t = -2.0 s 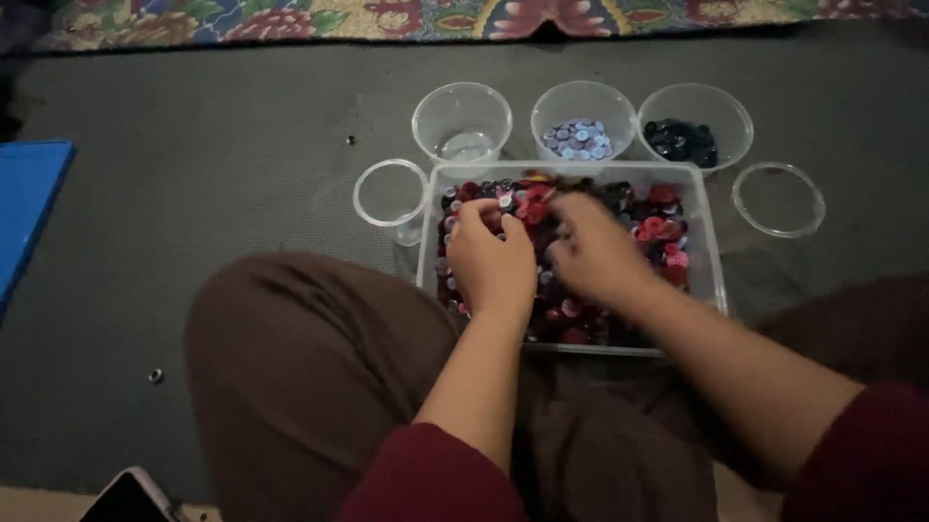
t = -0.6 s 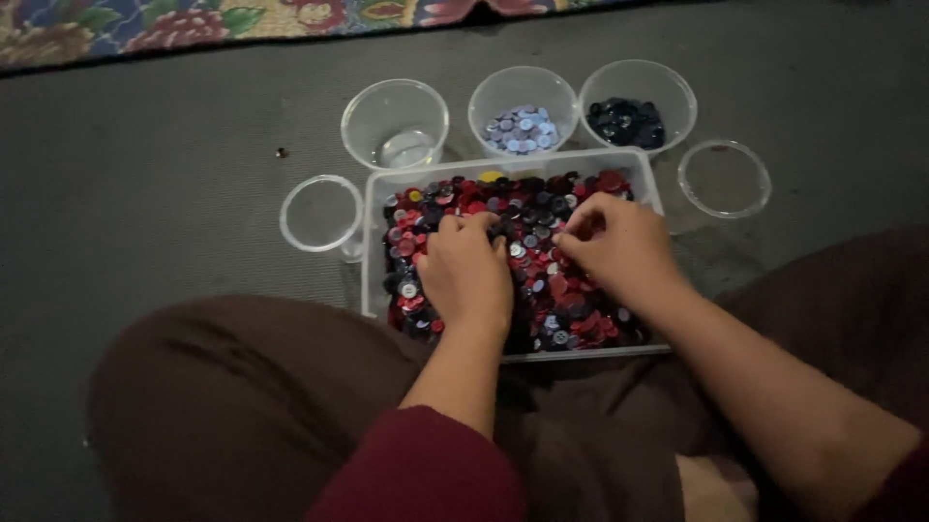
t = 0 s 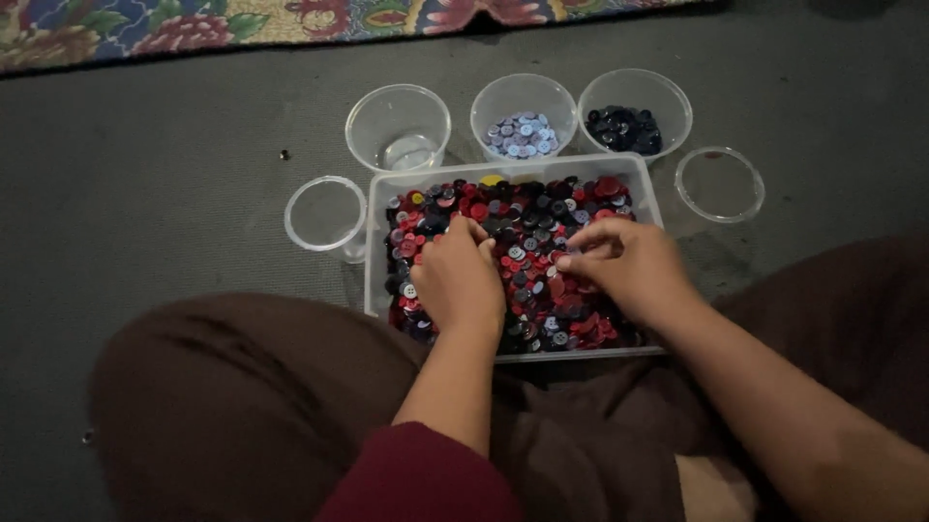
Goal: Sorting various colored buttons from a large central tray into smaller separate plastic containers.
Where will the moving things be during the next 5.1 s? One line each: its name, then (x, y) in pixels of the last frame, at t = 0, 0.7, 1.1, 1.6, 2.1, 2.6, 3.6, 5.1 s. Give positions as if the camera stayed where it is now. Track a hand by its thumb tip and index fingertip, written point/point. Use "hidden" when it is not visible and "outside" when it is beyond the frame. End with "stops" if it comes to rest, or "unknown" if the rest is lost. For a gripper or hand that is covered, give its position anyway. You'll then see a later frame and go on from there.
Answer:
lavender button: (486, 242) (480, 243) (476, 245) (508, 160) hidden hidden hidden hidden
left hand: (493, 245)/(483, 248) (480, 249)/(480, 252) (477, 250)/(475, 253) (511, 164)/(502, 165) (513, 266)/(517, 260) (488, 250)/(492, 251) (497, 193)/(489, 185) (512, 239)/(508, 235)
right hand: (565, 272)/(569, 253) (523, 221)/(523, 210) (521, 254)/(523, 248) (554, 253)/(555, 245) (545, 261)/(541, 255) (524, 248)/(521, 239) (592, 242)/(582, 231) (567, 108)/(562, 123)

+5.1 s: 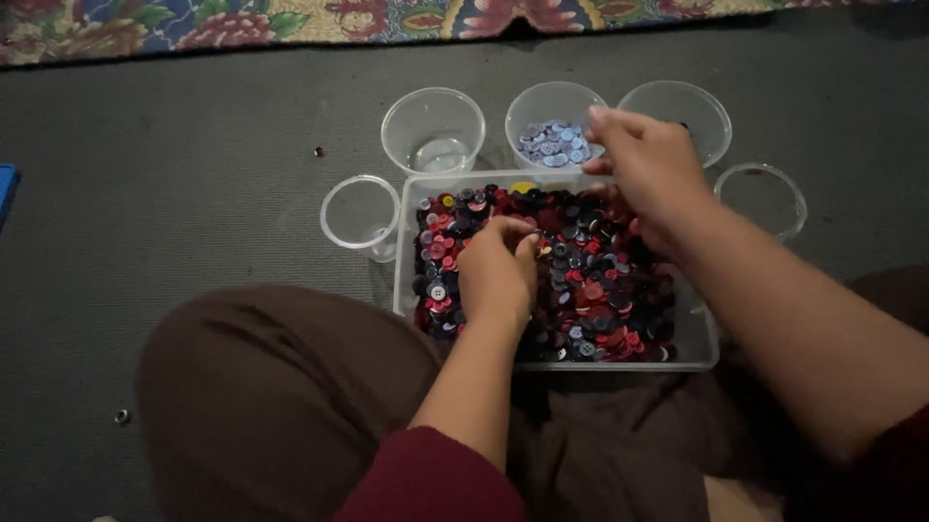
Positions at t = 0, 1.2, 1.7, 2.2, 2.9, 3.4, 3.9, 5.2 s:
left hand: (533, 243)/(529, 239) (527, 279)/(528, 245) (494, 243)/(459, 203) (518, 249)/(511, 266) (501, 276)/(470, 273) (476, 255)/(465, 231) (515, 247)/(489, 211) (514, 279)/(512, 271)
right hand: (596, 112)/(590, 127) (560, 282)/(564, 239) (601, 245)/(610, 202) (542, 321)/(524, 293) (624, 291)/(603, 281) (589, 264)/(570, 226) (563, 273)/(540, 224) (611, 309)/(614, 302)

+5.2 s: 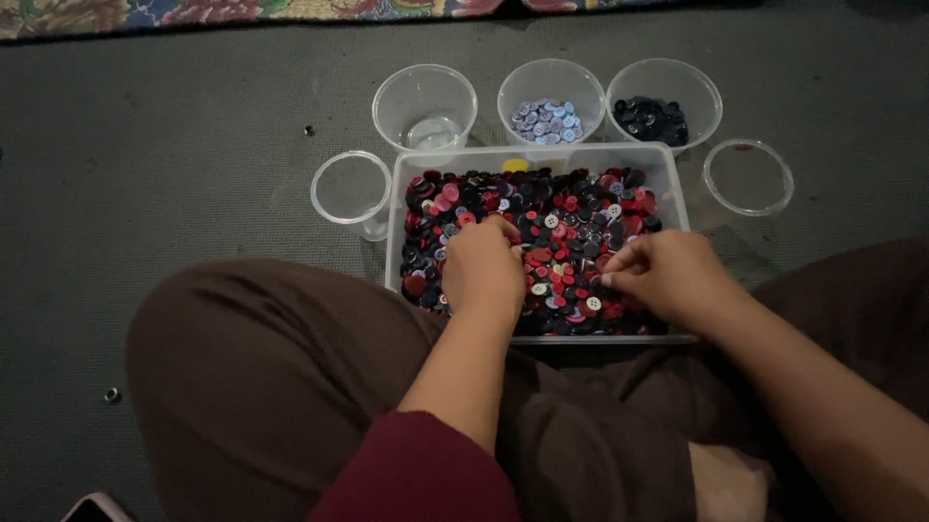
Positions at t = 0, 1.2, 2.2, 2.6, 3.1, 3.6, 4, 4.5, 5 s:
lavender button: (599, 280) (606, 271) (548, 97) hidden hidden hidden hidden hidden hidden
lavender button: hidden hidden (492, 232) (502, 227) (504, 223) (505, 228) (507, 234) (515, 242) (524, 127)
lavender button: hidden hidden hidden hidden hidden (590, 261) (580, 258) (582, 170) hidden
left hand: (515, 253)/(513, 246) (530, 129)/(522, 132) (489, 236)/(485, 228) (500, 233)/(498, 234) (499, 230)/(503, 229) (502, 234)/(505, 233) (503, 239)/(505, 240) (512, 249)/(512, 245) (534, 138)/(510, 129)
right hand: (610, 287)/(613, 281) (605, 285)/(607, 269) (558, 251)/(548, 234) (604, 245)/(598, 228) (635, 274)/(629, 252) (607, 266)/(606, 255) (589, 272)/(585, 258) (586, 181)/(593, 183) (589, 237)/(579, 214)

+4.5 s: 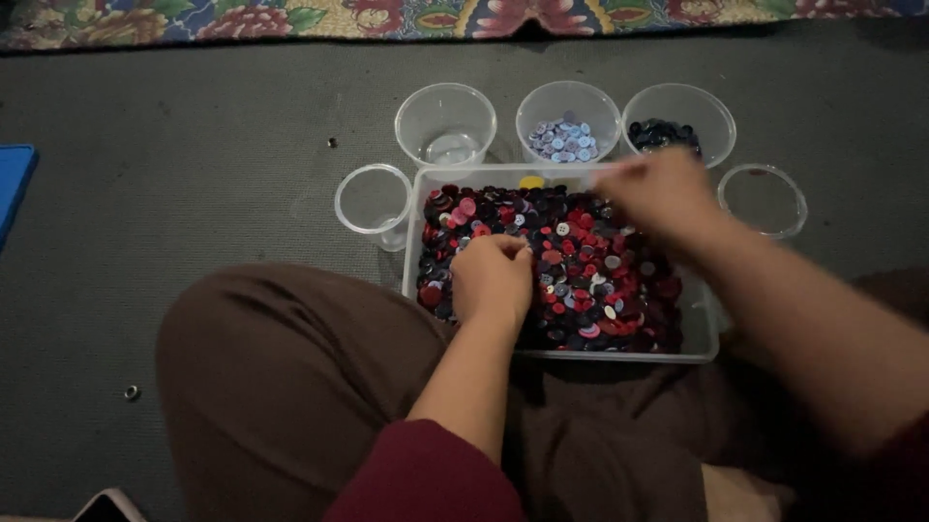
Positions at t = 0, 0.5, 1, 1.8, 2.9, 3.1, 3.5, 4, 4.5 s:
lavender button: (525, 248) (537, 137) hidden hidden hidden hidden hidden hidden hidden
lavender button: hidden hidden hidden hidden hidden hidden (629, 255) (639, 240) (613, 182)
left hand: (523, 255)/(522, 251) (547, 147)/(523, 139) (547, 273)/(547, 266) (574, 276)/(578, 256) (565, 319)/(561, 309) (524, 293)/(513, 281) (537, 280)/(528, 270) (567, 273)/(565, 249) (524, 256)/(512, 244)
right hand: (596, 190)/(602, 192) (599, 245)/(588, 222) (583, 283)/(581, 269) (589, 269)/(584, 248) (606, 326)/(595, 310) (641, 292)/(631, 279) (636, 262)/(641, 254) (642, 249)/(630, 246) (606, 190)/(607, 184)

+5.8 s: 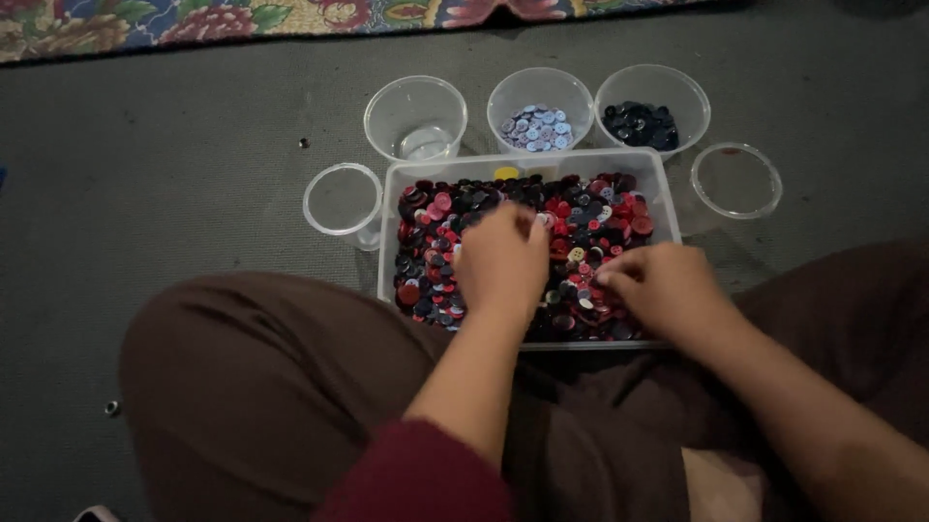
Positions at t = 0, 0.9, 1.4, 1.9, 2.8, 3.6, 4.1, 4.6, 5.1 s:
lavender button: hidden hidden hidden hidden hidden hidden (537, 197) (582, 229) (581, 234)
left hand: (537, 225)/(532, 230) (545, 261)/(519, 239) (517, 255)/(517, 261) (466, 263)/(433, 252) (509, 265)/(499, 225) (499, 257)/(482, 238) (491, 252)/(491, 238) (505, 248)/(501, 239) (521, 272)/(516, 257)
right hand: (606, 284)/(609, 281) (579, 195)/(572, 185) (587, 282)/(590, 273) (588, 332)/(550, 340) (534, 248)/(501, 217) (525, 208)/(523, 187) (537, 218)/(535, 206) (572, 246)/(580, 229) (588, 240)/(588, 256)

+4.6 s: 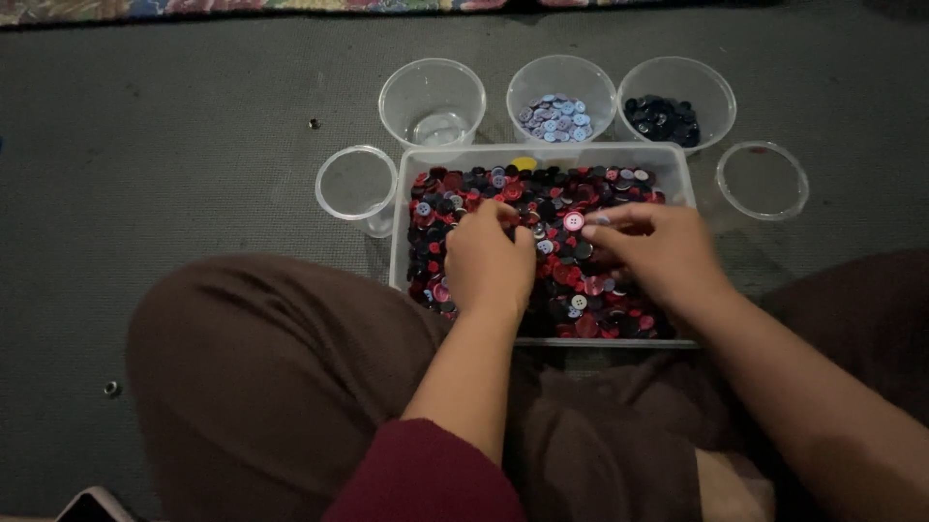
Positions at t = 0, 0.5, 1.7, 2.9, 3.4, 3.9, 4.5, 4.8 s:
lavender button: hidden hidden hidden hidden hidden (578, 255) (595, 211) hidden
left hand: (517, 236)/(513, 227) (532, 261)/(526, 246) (524, 225)/(512, 217) (561, 249)/(552, 236) (565, 257)/(561, 250) (561, 247)/(554, 247) (577, 274)/(570, 258) (571, 277)/(569, 263)
right hand: (586, 236)/(594, 220) (601, 231)/(600, 247) (603, 255)/(595, 227) (605, 225)/(602, 218) (624, 208)/(616, 199) (596, 272)/(581, 259) (604, 218)/(608, 218) (605, 148)/(613, 131)

